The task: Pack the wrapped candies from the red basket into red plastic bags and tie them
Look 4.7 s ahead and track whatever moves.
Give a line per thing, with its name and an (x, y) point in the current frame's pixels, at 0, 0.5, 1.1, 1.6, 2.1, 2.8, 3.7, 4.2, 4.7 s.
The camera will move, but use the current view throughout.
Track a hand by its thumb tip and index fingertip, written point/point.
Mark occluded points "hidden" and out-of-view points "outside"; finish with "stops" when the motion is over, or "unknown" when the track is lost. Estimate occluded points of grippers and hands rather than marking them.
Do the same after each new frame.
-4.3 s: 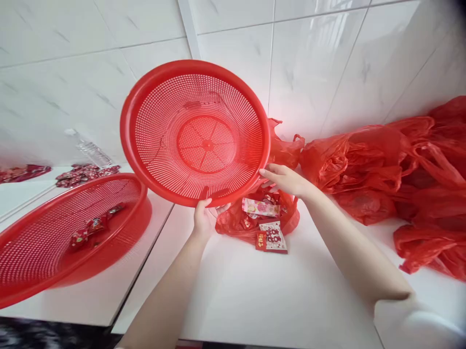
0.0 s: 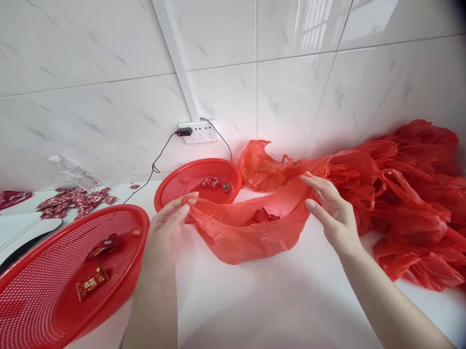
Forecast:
red plastic bag: (251, 229) (247, 254) (240, 238) (238, 237) (260, 257) (250, 241) (262, 237) (378, 211) (393, 214)
left hand: (191, 209)/(194, 201) (258, 221)/(253, 233) (231, 193)/(243, 194) (234, 215)/(228, 228) (248, 227)/(244, 244) (216, 217)/(211, 233) (245, 213)/(241, 215) (255, 224)/(252, 229) (250, 238)/(252, 232)
right hand: (306, 202)/(304, 180) (259, 222)/(246, 199) (268, 220)/(265, 218) (262, 227)/(257, 229) (259, 211)/(257, 215) (316, 173)/(294, 183) (257, 248)/(256, 221) (407, 214)/(394, 196) unknown

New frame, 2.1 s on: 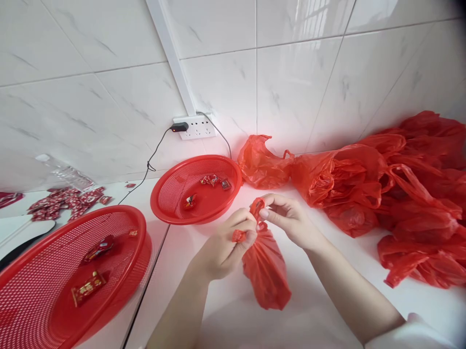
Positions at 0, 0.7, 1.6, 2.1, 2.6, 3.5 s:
red plastic bag: (265, 264) (253, 246) (264, 236) (391, 209) (406, 212) (430, 216)
red plastic bag: (263, 164) (263, 164) (263, 164) (263, 164) (263, 164) (265, 181)
left hand: (251, 231)/(246, 249) (216, 220)/(211, 237) (246, 214)/(242, 214) (257, 224)/(254, 229) (251, 238)/(254, 230) (254, 242)/(256, 224)
right hand: (262, 213)/(261, 217) (324, 170)/(299, 180) (259, 248)/(257, 220) (421, 212)/(406, 192) unknown

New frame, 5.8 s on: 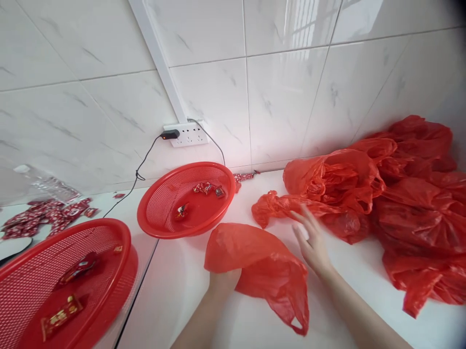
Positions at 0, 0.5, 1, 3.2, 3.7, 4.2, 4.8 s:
red plastic basket: (186, 201) (186, 201) (186, 201) (186, 201) (186, 201) (190, 202) (191, 175)
red plastic bag: hidden (255, 265) hidden (249, 266) (249, 266) (235, 275) (226, 297)
crumpled red plastic bag: (284, 207) (277, 214) (275, 211) (279, 216) stops
right hand: (296, 228)/(293, 218) (293, 230)/(287, 232) (293, 232)/(292, 237) unknown

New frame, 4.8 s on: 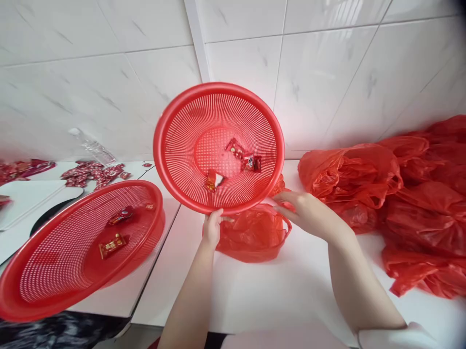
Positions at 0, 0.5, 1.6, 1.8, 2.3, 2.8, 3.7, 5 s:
red plastic basket: (218, 148) (231, 141) (204, 144) (198, 143) (202, 144) (240, 150) (270, 158) (175, 132)
small red and white wrapped candy: (248, 163) (248, 163) (262, 193) (257, 199) (241, 223) stops
small dark wrapped candy: (257, 164) hidden (270, 213) (264, 218) (264, 218) hidden hidden hidden
red and gold candy packets: (213, 180) (213, 180) (213, 180) (213, 180) (213, 180) (213, 180) (258, 198) (262, 209)
left hand: (222, 208)/(225, 203) (234, 215)/(233, 204) (221, 209)/(218, 199) (218, 208)/(216, 200) (218, 208)/(214, 199) (236, 216)/(234, 206) (250, 224)/(248, 211) (216, 213)/(217, 212)
right hand: (277, 208)/(270, 205) (256, 208)/(261, 179) (256, 201)/(256, 199) (251, 208)/(254, 206) (252, 207)/(251, 205) (248, 208)/(248, 188) (255, 207)/(254, 197) (262, 227)/(260, 211)

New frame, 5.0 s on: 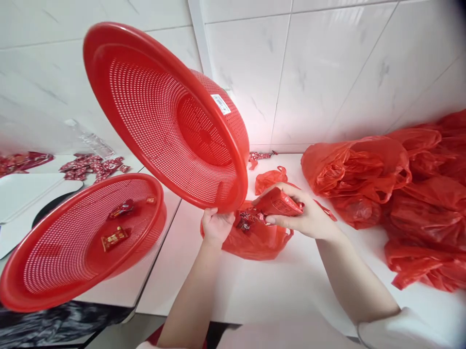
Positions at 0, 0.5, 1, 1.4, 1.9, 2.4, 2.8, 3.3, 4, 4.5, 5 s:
red plastic basket: (173, 121) (183, 117) (190, 118) (160, 107) (189, 119) (179, 111) (179, 113) (181, 116) (185, 116) (206, 119) (306, 71)
red and gold candy packets: (277, 203) (275, 204) (273, 209) (257, 213) (261, 205) (263, 201) (265, 201) (261, 203) (261, 211) (255, 229) (255, 229)
left hand: (218, 207)/(219, 206) (221, 207)/(225, 205) (222, 206)/(223, 206) (213, 205)/(216, 202) (216, 203)/(222, 203) (213, 204)/(220, 206) (212, 203)/(218, 203) (211, 203)/(218, 203) (212, 203)/(218, 202) (216, 204)/(223, 207) (178, 203)/(173, 199)
right hand: (267, 221)/(264, 205) (266, 224)/(261, 207) (265, 227)/(257, 208) (254, 220)/(246, 212) (256, 211)/(251, 208) (258, 202)/(254, 202) (260, 197)/(262, 201) (260, 195)/(255, 196) (257, 200)/(262, 210) (262, 194)/(254, 188) (325, 161)/(314, 159)

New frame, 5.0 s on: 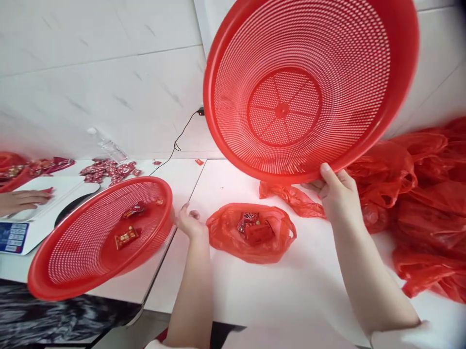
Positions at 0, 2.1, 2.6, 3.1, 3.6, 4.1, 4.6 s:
red plastic basket: (106, 237) (219, 172) (223, 172) stops
red plastic basket: (302, 85) (110, 242) stops
red plastic bag: (251, 233) (251, 233) (251, 233) (251, 233) (251, 233) (256, 226) (275, 207)
left hand: (186, 205)/(181, 200) (209, 197)/(217, 202) (217, 198)/(216, 201) (221, 219)/(218, 213) (217, 236)/(212, 227) (212, 215)/(201, 204) (230, 179)/(226, 168)
right hand: (325, 164)/(315, 163) (167, 294)/(159, 277) unknown

